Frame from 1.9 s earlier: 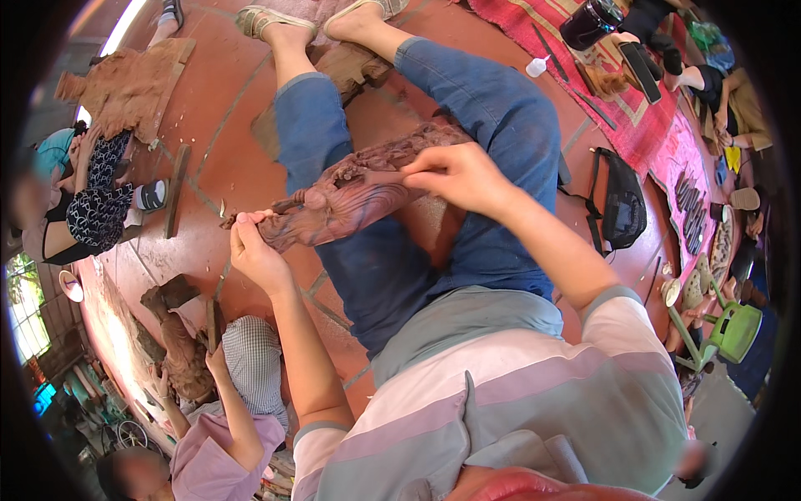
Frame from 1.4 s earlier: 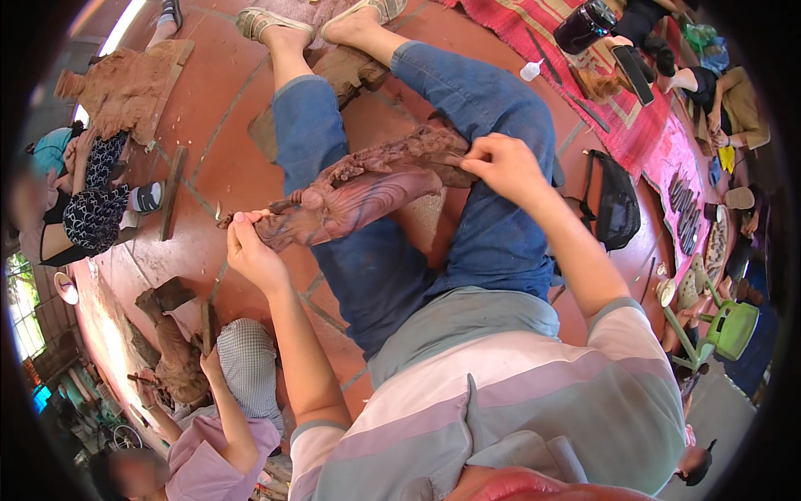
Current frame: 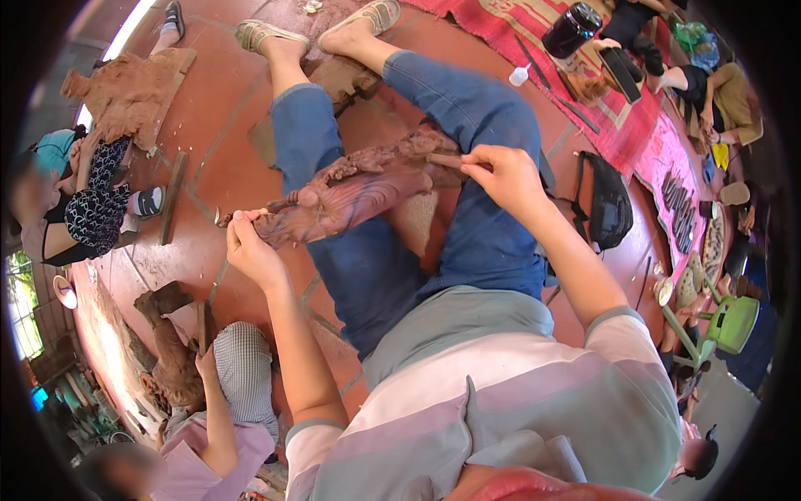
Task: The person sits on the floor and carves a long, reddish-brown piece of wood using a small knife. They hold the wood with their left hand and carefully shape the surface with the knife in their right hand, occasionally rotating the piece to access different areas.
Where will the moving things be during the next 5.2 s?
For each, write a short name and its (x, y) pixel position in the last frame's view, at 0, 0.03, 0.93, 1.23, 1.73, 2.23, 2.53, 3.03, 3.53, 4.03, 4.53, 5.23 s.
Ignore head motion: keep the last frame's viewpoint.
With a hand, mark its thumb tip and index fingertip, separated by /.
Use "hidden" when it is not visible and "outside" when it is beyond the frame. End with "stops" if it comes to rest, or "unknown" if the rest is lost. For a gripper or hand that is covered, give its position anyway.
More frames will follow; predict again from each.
long reddish-brown wood carving: (354, 189) (354, 188) (368, 209) stops
small thin knife: (447, 160) (440, 162) (409, 196) (406, 190) (405, 187) (411, 181) (416, 178) (418, 174) (416, 183) (417, 175) stops
left hand: (236, 217)/(256, 218) (236, 217)/(255, 218) (258, 258)/(276, 255) stops
right hand: (465, 174)/(466, 167) (456, 174)/(458, 168) (424, 198)/(426, 198) (416, 190)/(421, 193) (415, 189)/(420, 189) (414, 179)/(417, 183) (426, 182)/(431, 183) (427, 174)/(432, 176) (428, 187)/(433, 187) (428, 178)/(432, 179) (431, 185)/(439, 185) (428, 178)/(433, 180)

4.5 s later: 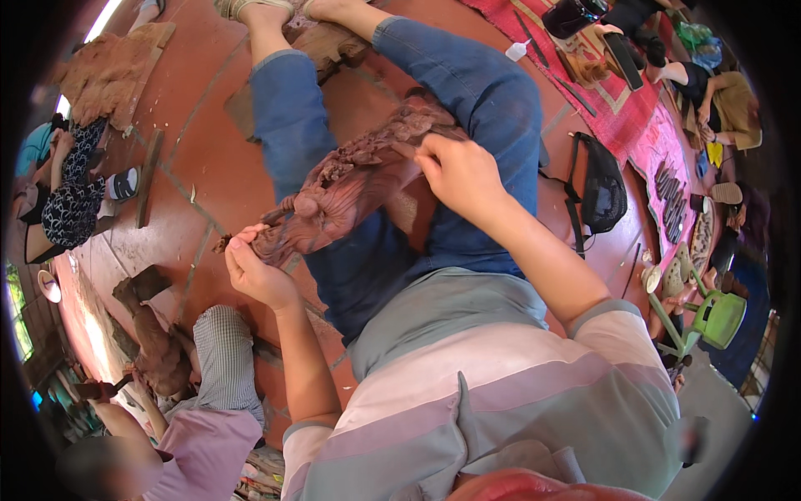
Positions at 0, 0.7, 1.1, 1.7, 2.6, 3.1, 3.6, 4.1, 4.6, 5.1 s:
small thin knife: (407, 150) (408, 145) (411, 152) (406, 153) (392, 167) (393, 166) (394, 165) (394, 164) (408, 154) (410, 149)
right hand: (422, 160)/(430, 160) (418, 152)/(424, 154) (423, 159)/(429, 162) (413, 163)/(420, 164) (408, 172)/(414, 173) (408, 172)/(412, 170) (410, 169)/(416, 167) (412, 166)/(417, 166) (417, 164)/(422, 164) (419, 160)/(424, 160)

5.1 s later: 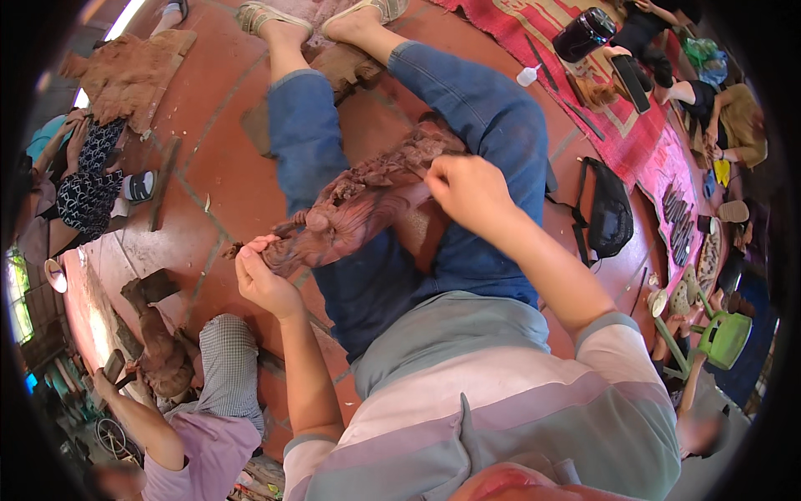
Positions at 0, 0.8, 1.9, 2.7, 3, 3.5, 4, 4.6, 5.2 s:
left hand: (242, 250)/(263, 246) (244, 248)/(266, 246) (252, 237)/(273, 235) (244, 248)/(265, 242) (245, 250)/(266, 244) (243, 251)/(264, 245) stops

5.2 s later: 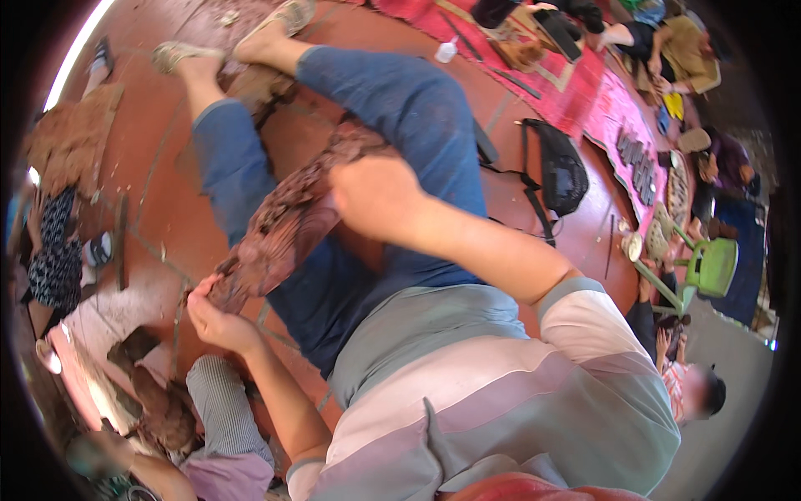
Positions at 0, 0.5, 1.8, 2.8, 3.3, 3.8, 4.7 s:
small thin knife: hidden hidden (324, 201) (344, 177) (328, 183) (326, 197) (337, 180)
right hand: (341, 192)/(349, 194) (344, 181)/(353, 184) (339, 219)/(347, 216) (353, 177)/(363, 176) (339, 185)/(349, 189) (345, 211)/(350, 209) (352, 188)/(357, 181)

